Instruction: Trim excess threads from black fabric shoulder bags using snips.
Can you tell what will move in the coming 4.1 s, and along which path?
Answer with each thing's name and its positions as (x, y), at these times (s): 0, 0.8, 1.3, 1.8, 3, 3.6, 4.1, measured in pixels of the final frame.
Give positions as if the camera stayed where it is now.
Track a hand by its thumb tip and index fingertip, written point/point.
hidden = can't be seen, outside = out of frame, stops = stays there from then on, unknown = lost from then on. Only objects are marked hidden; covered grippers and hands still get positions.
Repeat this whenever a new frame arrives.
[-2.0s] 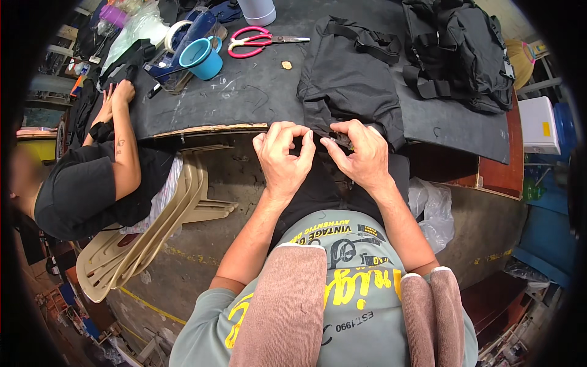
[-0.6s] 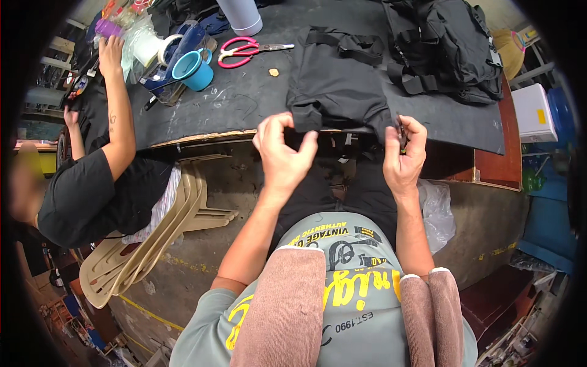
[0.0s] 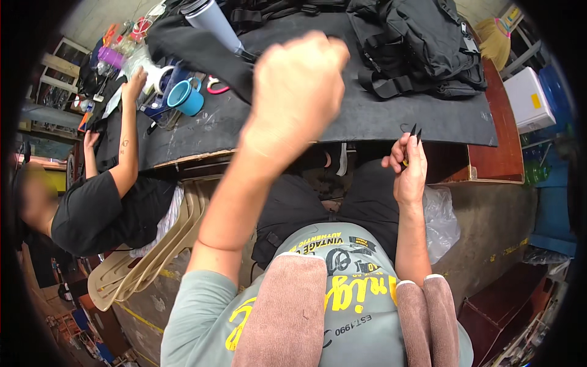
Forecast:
black fabric shoulder bag: (209, 53) (322, 84) (323, 87) (307, 85) stops
small black thread snips: (413, 139) (383, 156) (398, 157) (388, 157) (362, 145) (366, 153) (366, 153)
left hand: (327, 67)/(332, 53) (339, 118)/(344, 93) (343, 141)/(355, 128) (353, 147)/(354, 132) (345, 139)/(344, 137) (336, 139)/(338, 131) (333, 138)/(336, 131)
right hand: (413, 137)/(396, 140) (351, 157)/(372, 160) (364, 160)/(382, 166) (364, 155)/(375, 158) (358, 149)/(365, 144) stops

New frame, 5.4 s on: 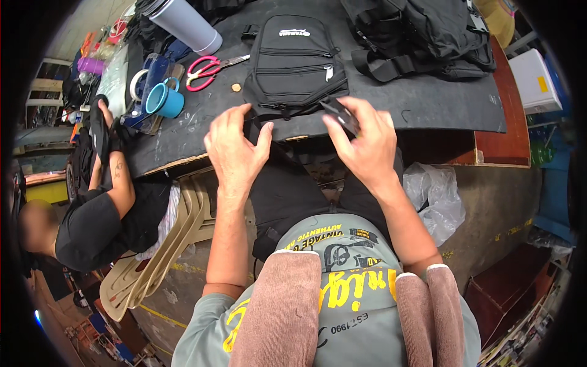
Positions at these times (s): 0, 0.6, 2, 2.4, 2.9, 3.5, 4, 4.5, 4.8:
black fabric shoulder bag: (295, 68) (292, 69) (302, 76) stops
small black thread snips: (340, 116) (334, 62) (338, 102) (305, 134) (280, 151) (278, 147) (295, 130) (305, 148) (296, 159)
left hand: (260, 125)/(246, 104) (220, 156)/(226, 149) (251, 140)/(248, 130) (254, 136)/(250, 134) (255, 141)/(253, 139) (255, 141)/(253, 138) (263, 151)/(253, 146) (274, 152)/(269, 149) (271, 155)/(267, 155)
right hand: (324, 120)/(340, 103) (326, 63)/(335, 56) (327, 104)/(335, 92) (296, 139)/(303, 116) (275, 150)/(278, 144) (270, 149)/(276, 143) (284, 139)/(290, 127) (297, 153)/(302, 139) (289, 163)/(293, 150)

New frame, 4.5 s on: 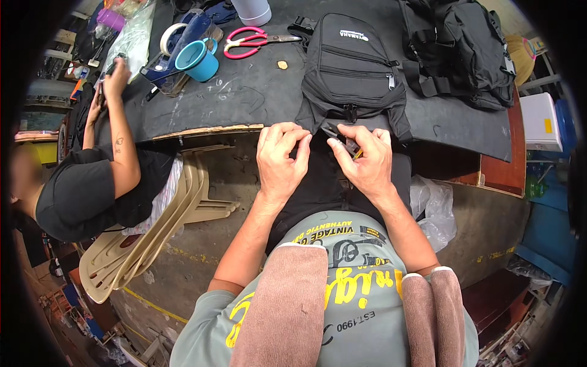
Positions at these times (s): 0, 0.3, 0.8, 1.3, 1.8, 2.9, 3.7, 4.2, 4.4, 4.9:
black fabric shoulder bag: (353, 72) (352, 72) (353, 70) (351, 67) (353, 40) (352, 77) stops
small black thread snips: (341, 140) (330, 149) (335, 141) (354, 110) (405, 54) (427, 139) (429, 140) (430, 139) (430, 141) (431, 154)
left hand: (307, 139)/(304, 135) (305, 141)/(302, 140) (301, 142)/(297, 142) (297, 139)/(296, 136) (346, 148)/(333, 84) (305, 110)/(321, 81) (278, 108)/(278, 102) (259, 106)/(255, 113) (265, 109)/(262, 119) (307, 153)/(303, 159)
right hand: (332, 144)/(341, 131) (322, 152)/(329, 140) (326, 143)/(331, 136) (340, 111)/(352, 99) (371, 40)/(364, 39) (406, 139)/(410, 135) (407, 139)/(411, 135) (409, 139)/(412, 137) (409, 139)/(413, 138) (415, 142)/(417, 140)

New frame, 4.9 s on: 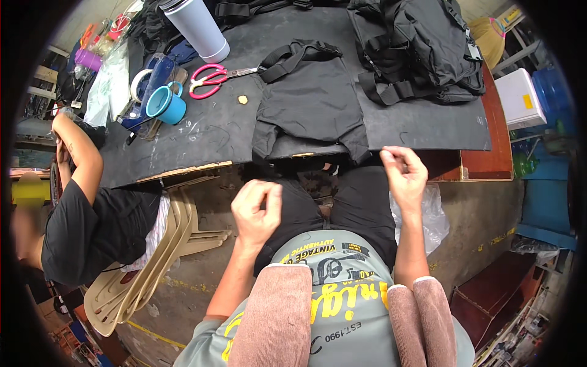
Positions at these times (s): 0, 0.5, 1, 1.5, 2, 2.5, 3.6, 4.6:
black fabric shoulder bag: (309, 99) (309, 99) (307, 105) (315, 104) (313, 105) (351, 142) outside outside
small black thread snips: (400, 161) (428, 132) (426, 119) stops
black fabric shoulder bag: (438, 44) (438, 44) (438, 44) (438, 44) (438, 44) (438, 44) (438, 44) (426, 39)
left hand: (275, 182)/(273, 188) (276, 196)/(266, 196) (299, 196)/(300, 191) (284, 84)/(279, 63) (285, 150)/(303, 122) (324, 203)/(344, 189) (289, 141)/(284, 127) (286, 130)/(281, 118)
right hand: (383, 153)/(385, 151) (414, 128)/(415, 128) (422, 120)/(432, 108) (422, 114)/(430, 109) (422, 125)/(427, 125) (373, 181)/(348, 164) unknown

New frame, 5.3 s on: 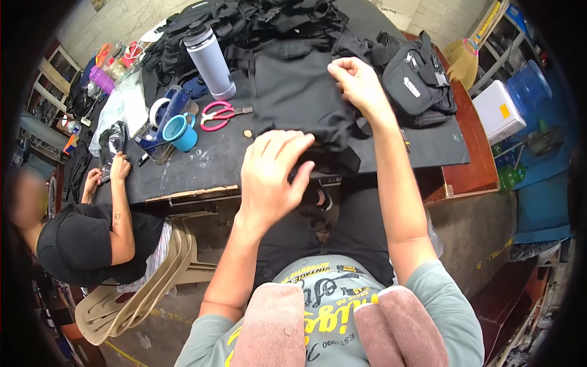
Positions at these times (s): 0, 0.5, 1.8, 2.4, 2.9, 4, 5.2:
small black thread snips: (405, 140) (399, 134) (350, 162) (371, 204) (370, 195) (358, 189) (344, 194)
black fabric shoulder bag: (298, 96) (291, 128) (289, 125) (290, 131) stops
left hand: (304, 164)/(305, 144) (291, 166)/(289, 161) (311, 149)/(313, 130) (331, 169)/(341, 149) (330, 172)/(328, 166) (326, 190)/(321, 186) (319, 178)/(315, 175)
right hand: (335, 64)/(342, 62) (388, 142)/(395, 136) (331, 170)/(351, 156) (347, 204)/(364, 195) (356, 196)/(369, 188) (345, 189)/(354, 180) (338, 194)/(345, 190)

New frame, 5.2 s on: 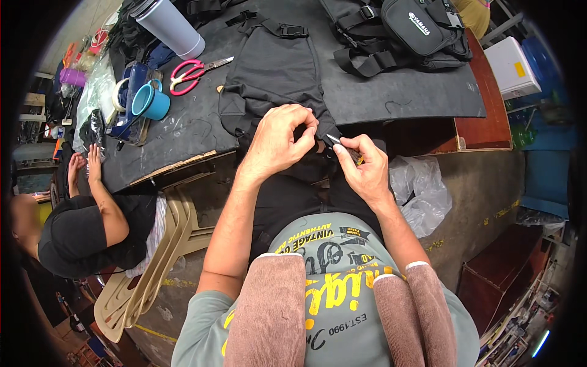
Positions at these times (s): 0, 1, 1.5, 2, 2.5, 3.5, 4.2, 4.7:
small black thread snips: (343, 147) (337, 144) (367, 139) (385, 125) (296, 145) (293, 144) (282, 136) (280, 138)
black fabric shoulder bag: (275, 81) (274, 80) (283, 77) (301, 81) stops
left hand: (312, 130)/(307, 126) (314, 131)/(308, 129) (240, 127)/(237, 104) (261, 148)/(251, 123) (262, 153)/(256, 151) (245, 141)/(244, 138) (251, 138)/(248, 139) (251, 139)/(246, 140)
right hand: (336, 147)/(345, 142) (329, 150)/(339, 142) (360, 138)/(365, 126) (371, 130)/(383, 113) (285, 149)/(286, 132) (281, 149)/(288, 137) (270, 141)/(275, 124) (267, 143)/(272, 129)

